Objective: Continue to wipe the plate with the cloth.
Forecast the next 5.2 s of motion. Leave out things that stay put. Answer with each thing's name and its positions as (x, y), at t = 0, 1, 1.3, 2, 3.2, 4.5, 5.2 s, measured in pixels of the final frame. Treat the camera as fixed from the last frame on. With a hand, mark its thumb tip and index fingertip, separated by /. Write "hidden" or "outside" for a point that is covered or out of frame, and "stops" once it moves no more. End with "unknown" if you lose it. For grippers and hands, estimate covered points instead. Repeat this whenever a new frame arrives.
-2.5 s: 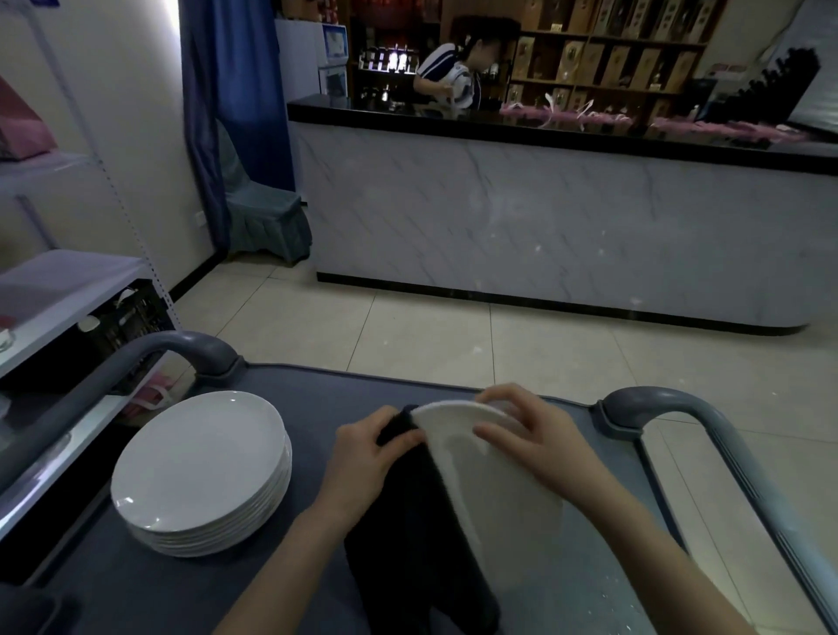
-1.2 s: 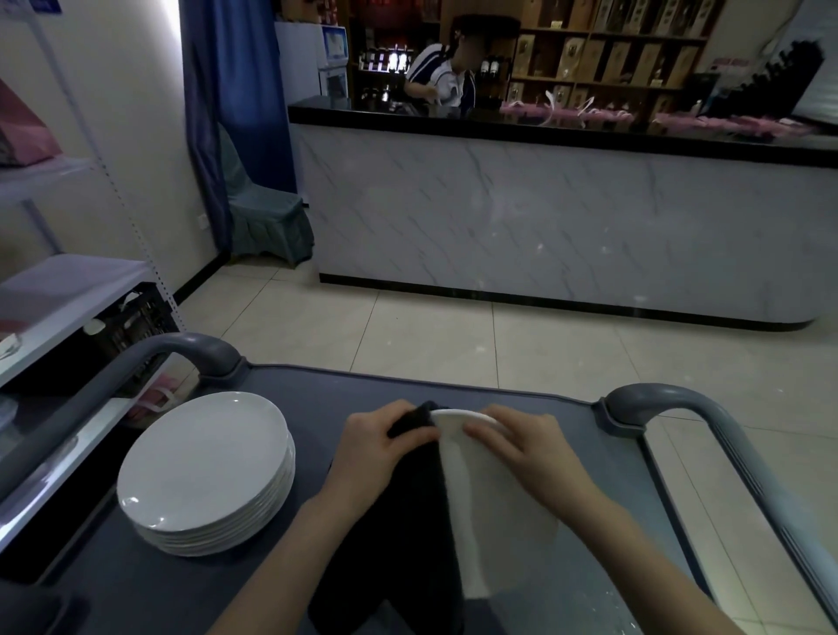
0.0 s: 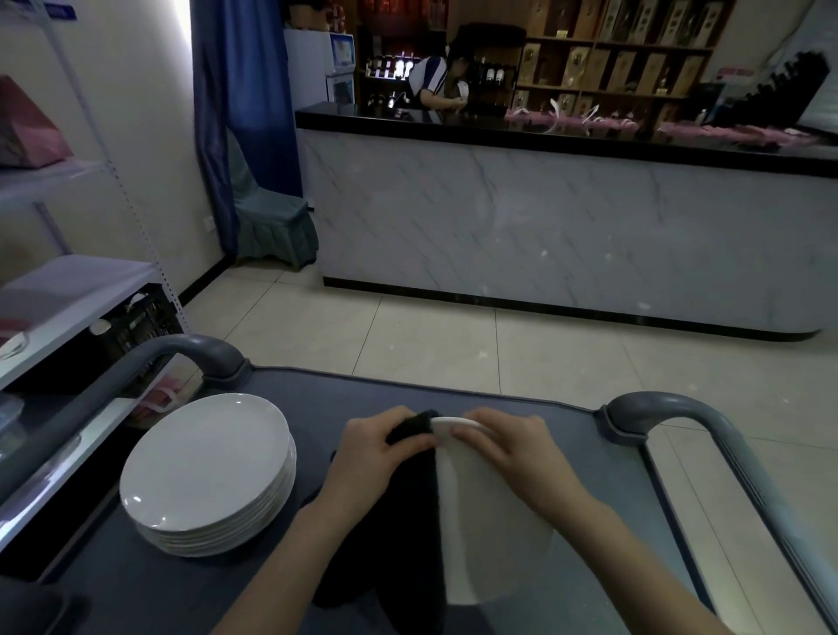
white plate: (479, 508) (469, 499) (452, 444) (438, 436) (447, 440) (478, 507) (471, 495)
black cloth: (393, 530) (388, 547) (398, 538) (388, 537) (397, 529) (388, 537) (390, 535)
left hand: (437, 436)/(423, 438) (409, 427)/(395, 441) (380, 408)/(379, 419) (367, 411)/(366, 426) (380, 402)/(373, 424) (431, 424)/(408, 438) (412, 429)/(397, 438)
right hand: (454, 428)/(452, 428) (462, 428)/(469, 430) (514, 391)/(527, 439) (499, 396)/(495, 424) (498, 388)/(499, 405) (455, 417)/(456, 421) (468, 410)/(479, 440)

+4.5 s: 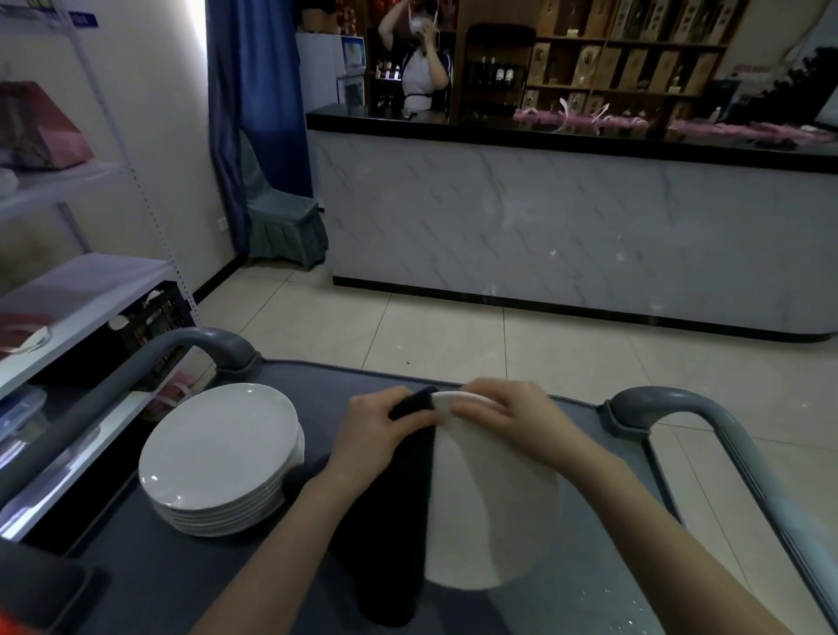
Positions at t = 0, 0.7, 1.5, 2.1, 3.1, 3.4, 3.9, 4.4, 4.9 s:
white plate: (477, 490) (471, 478) (458, 467) (444, 408) (458, 407) (463, 419) (474, 439) (486, 422) (492, 401)
black cloth: (390, 517) (393, 515) (375, 527) (420, 523) (390, 493) (420, 473) (391, 451) (425, 445) (423, 463)
left hand: (433, 411)/(410, 424) (415, 415)/(400, 424) (391, 412)/(381, 432) (382, 421)/(391, 431) (349, 392)/(364, 402) (411, 391)/(431, 389) (470, 422)/(476, 376) (481, 429)/(477, 382) (493, 448)/(494, 400)
right hand: (456, 404)/(457, 407) (468, 397)/(478, 425) (460, 402)/(464, 385) (506, 404)/(499, 409) (473, 436)/(468, 431) (479, 425)/(468, 429) (500, 429)/(478, 427) (503, 426)/(483, 422) (519, 409)/(498, 405)

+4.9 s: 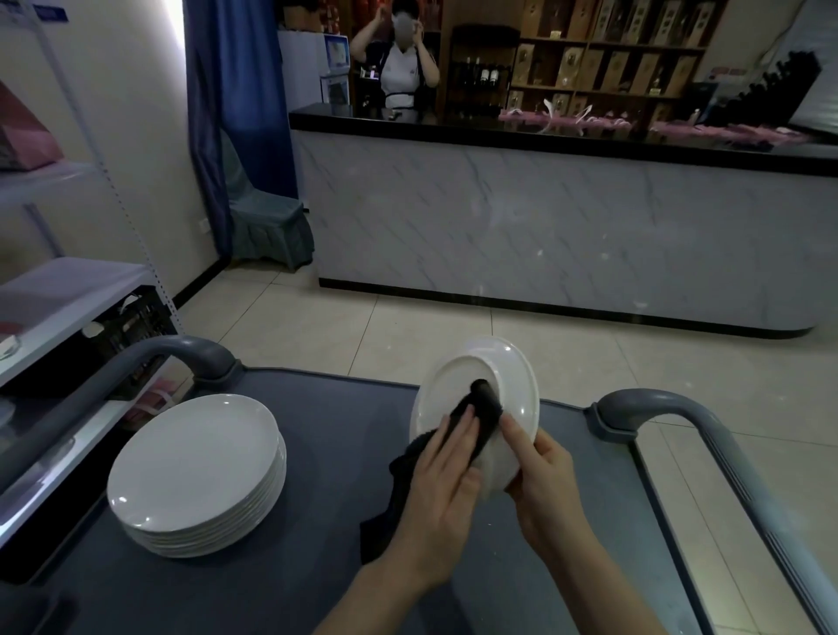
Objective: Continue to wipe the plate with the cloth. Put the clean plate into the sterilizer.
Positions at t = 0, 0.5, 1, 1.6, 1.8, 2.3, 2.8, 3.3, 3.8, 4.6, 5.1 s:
white plate: (477, 411) (508, 435) (533, 477) (537, 446) (511, 462) (390, 461) (246, 448) (200, 455) (193, 457) (181, 454) (107, 441)
black cloth: (409, 474) (435, 444) (441, 573) (429, 549) stops
stack of white plates: (195, 467) (195, 467) (195, 467) (195, 467) (195, 467) (195, 467) (195, 467) (195, 467) (192, 469) (182, 460) (110, 445)
left hand: (478, 461)/(479, 410) (465, 458)/(457, 417) (508, 444)/(494, 407) (462, 419)/(472, 416) (457, 420)/(456, 423) (314, 463)/(311, 436) (162, 463)/(158, 442) (127, 482)/(122, 458) (138, 478)/(115, 435) (146, 477)/(117, 439) (62, 465)/(12, 430)
right hand: (505, 419)/(483, 416) (533, 441)/(514, 439) (544, 481)/(524, 485) (554, 487)/(542, 476) (529, 524)/(511, 489) (456, 454)/(468, 404) (330, 443)/(315, 431) (276, 451)/(256, 447) (264, 448)/(247, 433) (213, 441)/(234, 404) (151, 429)/(182, 374)

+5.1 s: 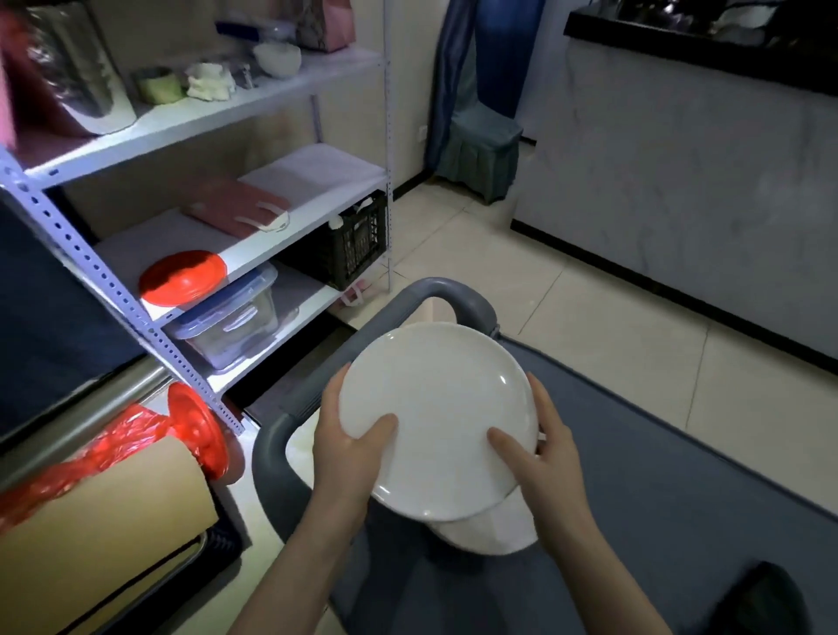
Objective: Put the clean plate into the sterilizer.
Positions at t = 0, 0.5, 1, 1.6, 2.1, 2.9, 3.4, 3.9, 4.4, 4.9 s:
white plate: (437, 419) outside hidden hidden hidden hidden hidden hidden hidden hidden
stack of white plates: (437, 424) outside hidden hidden hidden hidden hidden hidden hidden hidden
left hand: (388, 420)/(356, 367) outside unknown
right hand: (492, 435)/(518, 370) (179, 606)/(135, 506) unknown

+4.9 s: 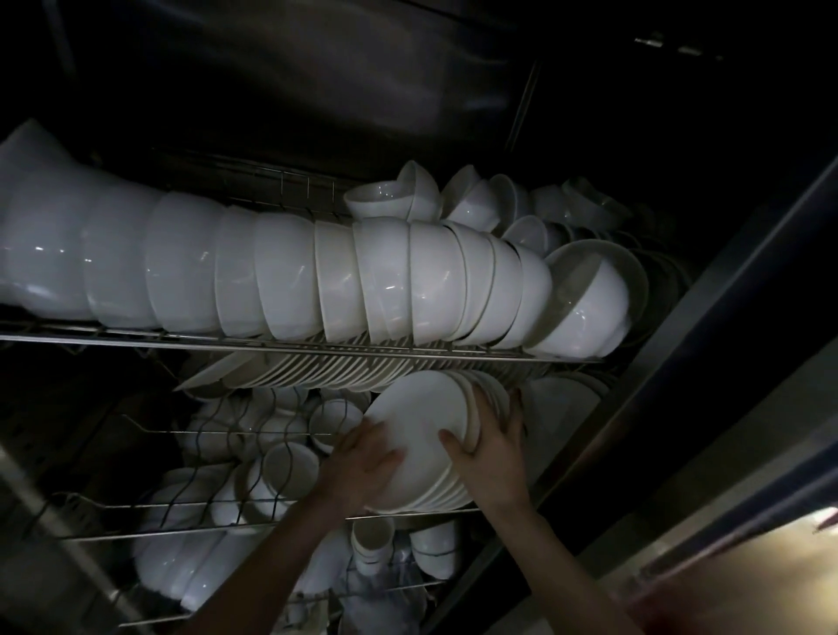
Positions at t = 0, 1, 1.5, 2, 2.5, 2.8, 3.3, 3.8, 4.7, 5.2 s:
stack of white plates: (432, 443) (484, 432) stops
left hand: (402, 453)/(385, 423) (473, 566)/(463, 556) outside unknown
right hand: (440, 431)/(477, 384) (549, 620)/(539, 570) unknown

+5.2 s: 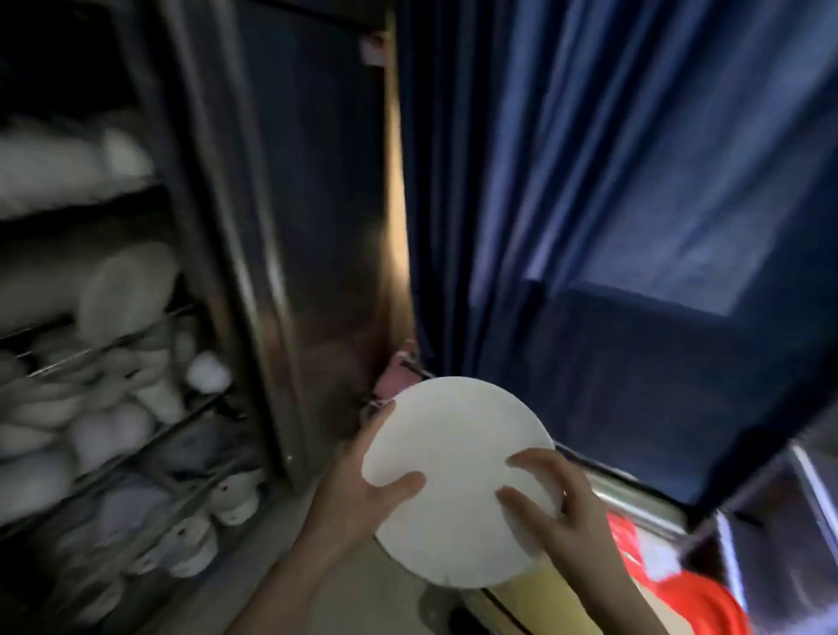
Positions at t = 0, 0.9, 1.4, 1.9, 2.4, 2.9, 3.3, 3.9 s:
stack of white plates: (461, 481) (90, 348) (59, 304) (96, 306) (87, 310) (74, 320) (63, 321) (63, 319)
left hand: (425, 480)/(397, 404) (52, 344)/outside (32, 307)/outside (75, 315)/(36, 306) (61, 326)/(26, 311) (40, 340)/(5, 341) (71, 367)/(26, 332) (71, 358)/(21, 335)
right hand: (500, 500)/(510, 466) (120, 325)/(111, 301) (71, 279)/(61, 256) (82, 271)/(72, 254) (74, 279)/(62, 242) (50, 290)/(58, 265) (54, 299)/(62, 291) (65, 319)/(63, 299)

